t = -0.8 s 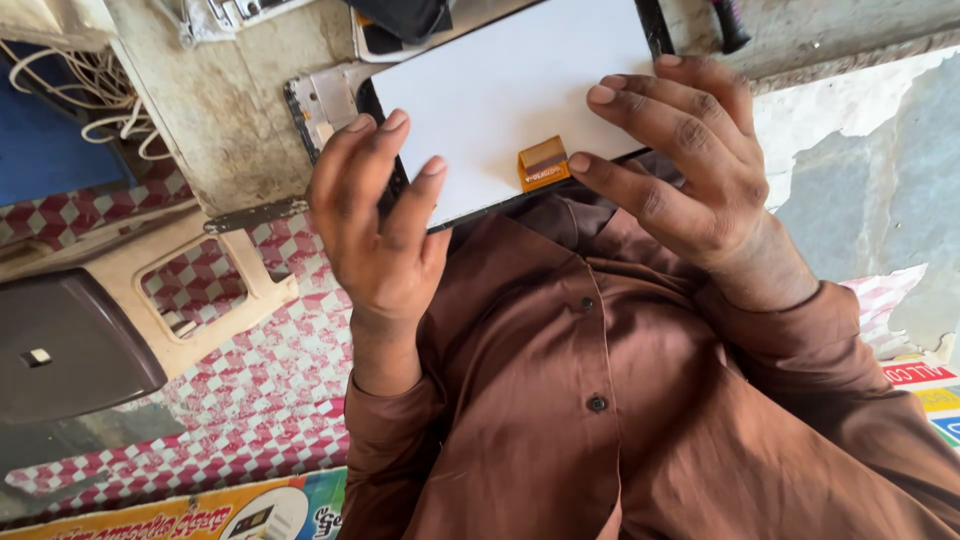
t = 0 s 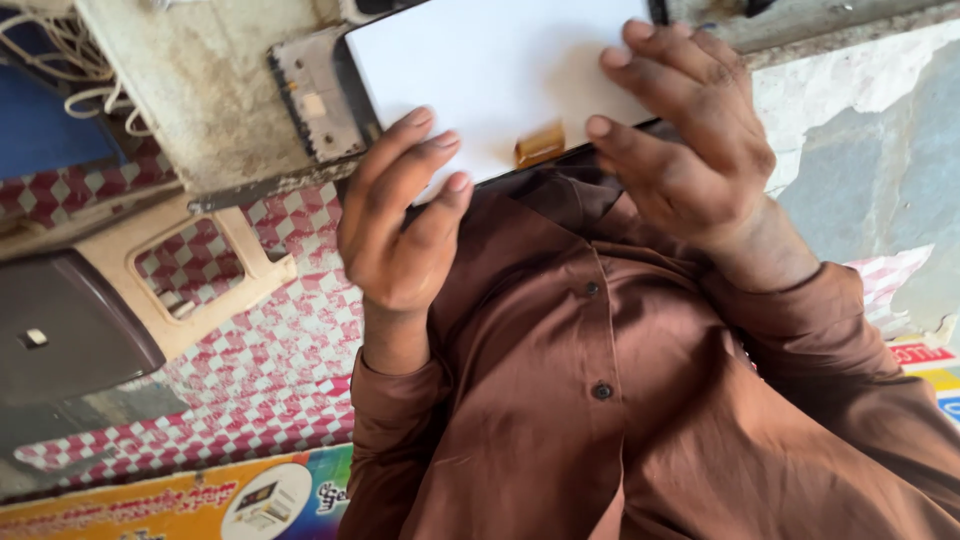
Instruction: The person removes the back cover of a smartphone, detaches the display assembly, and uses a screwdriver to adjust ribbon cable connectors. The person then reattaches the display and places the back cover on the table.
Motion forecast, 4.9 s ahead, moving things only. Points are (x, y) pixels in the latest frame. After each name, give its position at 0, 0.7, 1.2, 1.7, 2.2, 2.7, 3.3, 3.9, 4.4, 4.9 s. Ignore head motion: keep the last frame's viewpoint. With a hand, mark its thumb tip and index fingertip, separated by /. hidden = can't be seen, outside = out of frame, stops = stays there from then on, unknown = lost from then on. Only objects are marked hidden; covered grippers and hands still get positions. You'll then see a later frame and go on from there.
white-backed display assembly with black frame and orange ribbon cables: (502, 75) (599, 134) (563, 127) (608, 184) (621, 187) (628, 184) (564, 126) (547, 117) (558, 125) (573, 137)
left hand: (474, 177)/(468, 176) (486, 199)/(418, 161) (484, 188)/(477, 144) (515, 204)/(516, 173) (535, 230)/(538, 193) (549, 226)/(549, 203) (505, 176)/(493, 137) (479, 118)/(409, 52) (496, 113)/(430, 62) (524, 137)/(453, 109)
right hand: (600, 148)/(609, 116) (700, 153)/(746, 64) (660, 226)/(663, 162) (721, 176)/(715, 116) (694, 166)/(704, 130) (719, 144)/(698, 101) (657, 174)/(664, 67) (620, 187)/(645, 96) (630, 187)/(642, 91) (661, 178)/(633, 123)

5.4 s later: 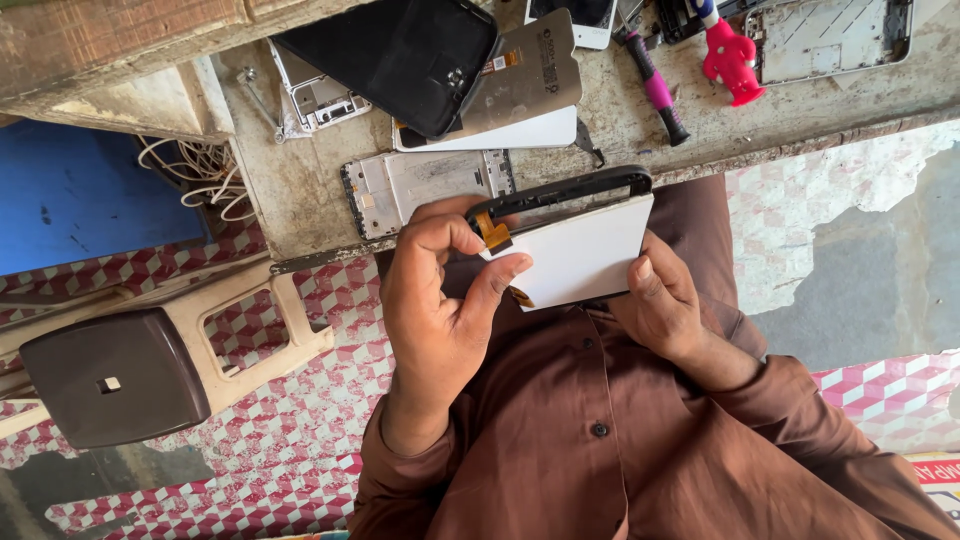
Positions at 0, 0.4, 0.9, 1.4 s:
left hand: (523, 255)/(471, 240) (535, 259)/(476, 237) (518, 256)/(526, 231) (510, 240)/(513, 237)
right hand: (646, 266)/(599, 237) (650, 266)/(602, 234) (651, 256)/(599, 222) (618, 279)/(600, 231)

